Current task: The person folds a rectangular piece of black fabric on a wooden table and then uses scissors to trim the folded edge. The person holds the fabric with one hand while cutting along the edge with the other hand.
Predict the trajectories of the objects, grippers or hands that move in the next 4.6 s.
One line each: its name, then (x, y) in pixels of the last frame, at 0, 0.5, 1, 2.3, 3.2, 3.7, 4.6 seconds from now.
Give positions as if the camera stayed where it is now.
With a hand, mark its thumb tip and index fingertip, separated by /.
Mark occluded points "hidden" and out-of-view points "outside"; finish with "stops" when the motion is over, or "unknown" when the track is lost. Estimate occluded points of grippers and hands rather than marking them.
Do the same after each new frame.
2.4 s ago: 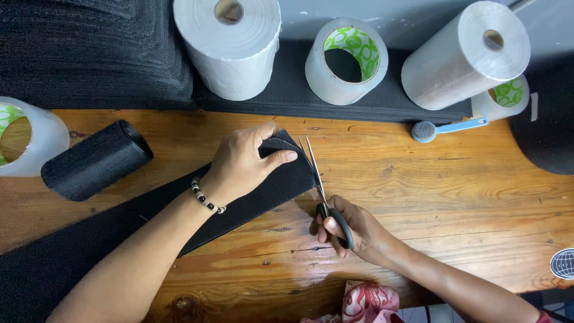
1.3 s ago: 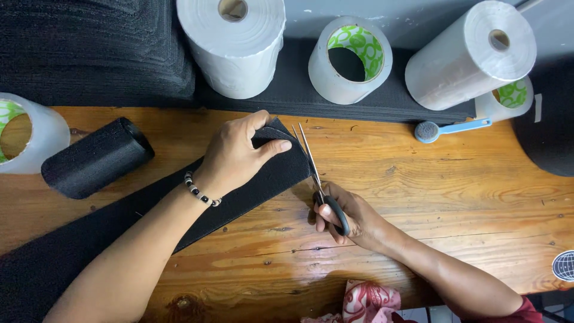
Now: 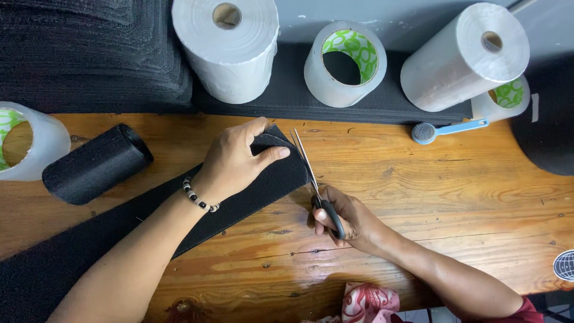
right hand: (314, 210)/(317, 213) (314, 209)/(314, 213) (313, 210)/(316, 213) (313, 207)/(317, 213) (316, 210)/(320, 213) (326, 206)/(323, 212) (319, 218)/(322, 219)

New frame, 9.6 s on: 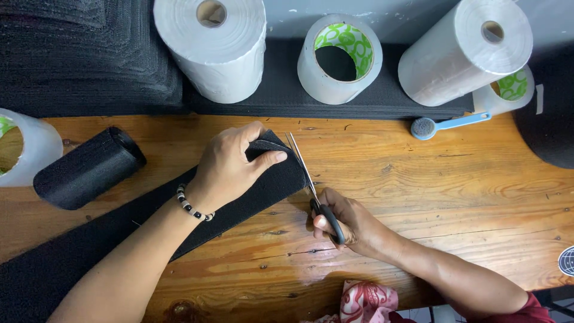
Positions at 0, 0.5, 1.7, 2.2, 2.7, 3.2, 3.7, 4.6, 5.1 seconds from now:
long black fabric strip: (126, 224) (129, 224) (129, 225) (130, 225) (130, 225) (130, 225) (131, 226) (135, 227) (139, 228)
black-handled scissors: (316, 196) (316, 197) (315, 196) (316, 196) (315, 196) (315, 196) (316, 196) (346, 164) (328, 176)
left hand: (278, 149)/(269, 147) (280, 153)/(269, 150) (282, 155)/(272, 153) (284, 156)/(274, 153) (284, 156)/(274, 154) (283, 162)/(274, 154) (286, 162)/(275, 156) (295, 169)/(284, 161) (303, 181)/(290, 170)
right hand: (311, 219)/(317, 219) (311, 221)/(317, 218) (310, 219)/(316, 217) (310, 219)/(316, 216) (309, 219)/(317, 217) (307, 221)/(316, 215) (309, 220)/(315, 214) (326, 190)/(328, 178) (306, 200)/(312, 183)

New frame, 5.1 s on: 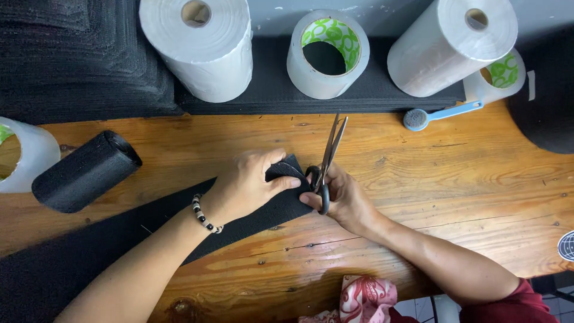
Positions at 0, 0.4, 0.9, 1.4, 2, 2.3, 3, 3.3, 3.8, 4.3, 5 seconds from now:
long black fabric strip: (137, 230) (136, 232) (132, 229) (130, 229) (132, 230) (131, 231) (131, 229) (131, 230) (126, 230) (112, 224) (116, 223)
black-handled scissors: (323, 171) (323, 171) (323, 168) (315, 181) (316, 164) (318, 165) (315, 163) (313, 162) (313, 165) (308, 185) (307, 183)
left hand: (297, 177)/(284, 166) (293, 168)/(286, 162) (280, 153)/(272, 151) (279, 152)/(270, 149) (284, 157)/(274, 151) (289, 164)/(279, 152) (286, 171)/(270, 166) (283, 167)/(273, 167) (274, 158)/(272, 158) (255, 139)/(254, 133) (260, 143)/(259, 138)
right hand: (302, 197)/(308, 180) (301, 195)/(308, 179) (315, 198)/(316, 185) (316, 203)/(318, 200) (304, 198)/(308, 193) (302, 194)/(308, 190) (300, 192)/(308, 189) (300, 191)/(306, 186) (304, 196)/(309, 190) (309, 214)/(318, 207) (307, 213)/(318, 209)

